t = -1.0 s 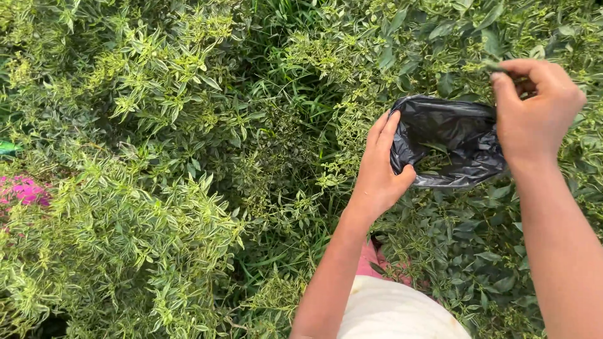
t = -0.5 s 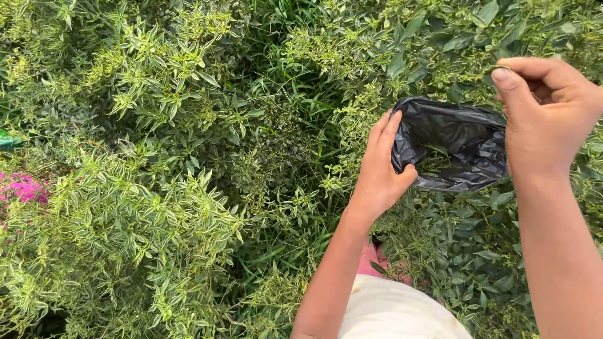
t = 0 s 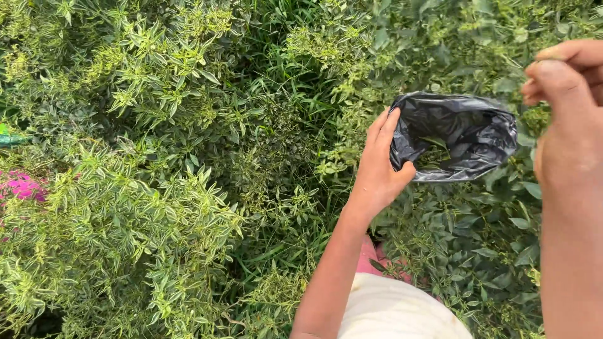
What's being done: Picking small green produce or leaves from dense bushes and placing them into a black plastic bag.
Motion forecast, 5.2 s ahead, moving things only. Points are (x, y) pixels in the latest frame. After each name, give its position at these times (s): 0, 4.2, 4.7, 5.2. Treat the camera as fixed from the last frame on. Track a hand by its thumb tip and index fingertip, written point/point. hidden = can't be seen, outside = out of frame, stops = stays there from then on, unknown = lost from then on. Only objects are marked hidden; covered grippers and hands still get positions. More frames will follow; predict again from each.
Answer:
black plastic bag: (452, 137) (465, 143) (456, 136) (402, 104)
left hand: (408, 164)/(398, 109) (422, 166)/(402, 116) (415, 162)/(398, 111) (369, 140)/(339, 79)

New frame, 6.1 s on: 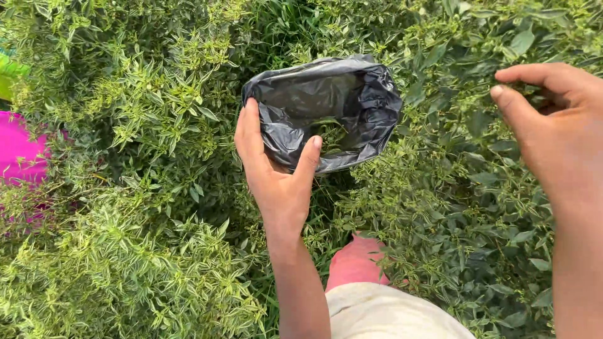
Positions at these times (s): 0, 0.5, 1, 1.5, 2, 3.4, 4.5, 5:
black plastic bag: (322, 114) (359, 91) (332, 90) (331, 86) (335, 80) (323, 76) (319, 83) (305, 88)
small green chili: hidden hidden (497, 81) (384, 81) hidden hidden hidden hidden
left hand: (319, 140)/(254, 101) (363, 144)/(289, 85) (338, 131)/(266, 88) (344, 127)/(273, 82) (342, 122)/(270, 81) (334, 121)/(255, 83) (333, 123)/(257, 89) (319, 125)/(246, 95)
right hand: (497, 90)/(504, 75) (397, 119)/(379, 92) (493, 86)/(489, 79) (389, 79)/(380, 61) (464, 109)/(472, 74) (498, 101)/(498, 94) (468, 118)/(469, 85) (496, 87)/(481, 74)

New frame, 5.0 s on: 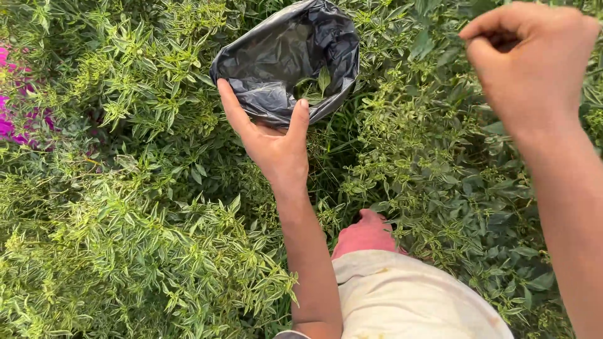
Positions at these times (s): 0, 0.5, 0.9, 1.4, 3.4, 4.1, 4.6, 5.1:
black plastic bag: (285, 64) (309, 73) (311, 86) (319, 86) (314, 2) outside (448, 22) (514, 16)
curved green chili: hidden hidden (407, 113) (326, 107) hidden hidden hidden hidden
left hand: (304, 104)/(222, 78) (318, 110)/(241, 76) (319, 115)/(246, 83) (332, 135)/(253, 100) (312, 50)/(244, 26) (427, 24)/(374, 0) (438, 54)/(395, 27) (490, 49)/(446, 9)
right hand: (489, 45)/(472, 32) (387, 95)/(390, 77) (408, 121)/(402, 105) (357, 114)/(347, 97) (579, 73)/(582, 58) (368, 212)/(367, 185) (529, 189)/(506, 173) (502, 110)/(515, 93)

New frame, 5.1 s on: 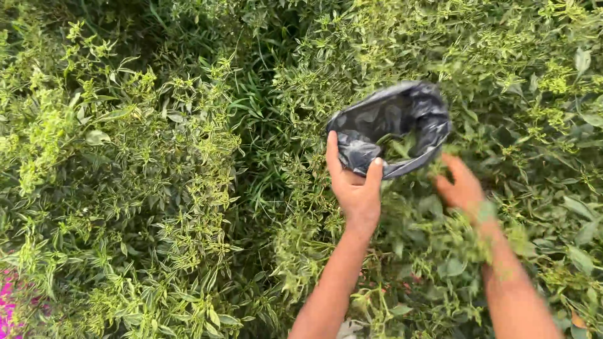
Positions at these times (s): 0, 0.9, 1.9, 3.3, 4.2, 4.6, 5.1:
black plastic bag: (388, 130) (432, 136) (425, 142) (414, 147) (428, 171) (373, 159) (365, 165)
small red chili: hidden (498, 155) (497, 173) hidden hidden (361, 157) (353, 167)
left hand: (379, 161)/(332, 133) (418, 160)/(382, 127) (410, 164)/(376, 134) (407, 176)/(372, 146) (396, 174)/(398, 176) (349, 176)/(344, 171) (341, 188)/(330, 180)
right hand: (434, 176)/(440, 156) (516, 171)/(526, 158) (500, 170)/(495, 172) (428, 165)/(429, 143) (463, 168)/(468, 155) (465, 170)/(468, 156) (444, 150)/(455, 131)

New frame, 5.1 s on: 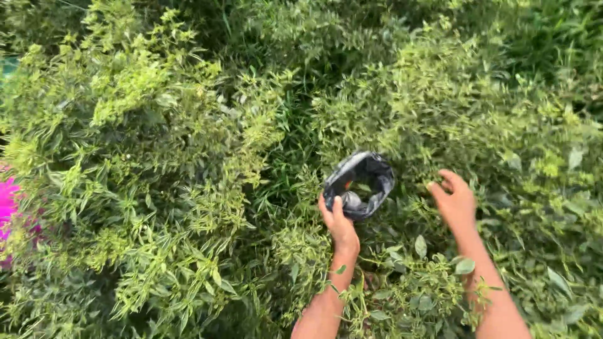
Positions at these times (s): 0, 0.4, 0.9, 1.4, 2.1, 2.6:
black plastic bag: (359, 186) (369, 193) stops
small red chili: (349, 185) (358, 192) (366, 192) stops
left hand: (334, 201)/(323, 192) (364, 205)/(342, 187) (372, 206)/(347, 186) (369, 206)/(340, 185) (369, 206)/(345, 186) (369, 205)/(345, 185)
right hand: (429, 189)/(442, 175) (421, 214)/(423, 208) (423, 207)/(438, 190) (428, 216)/(429, 210) (419, 187)/(419, 171) (428, 185)/(430, 179)

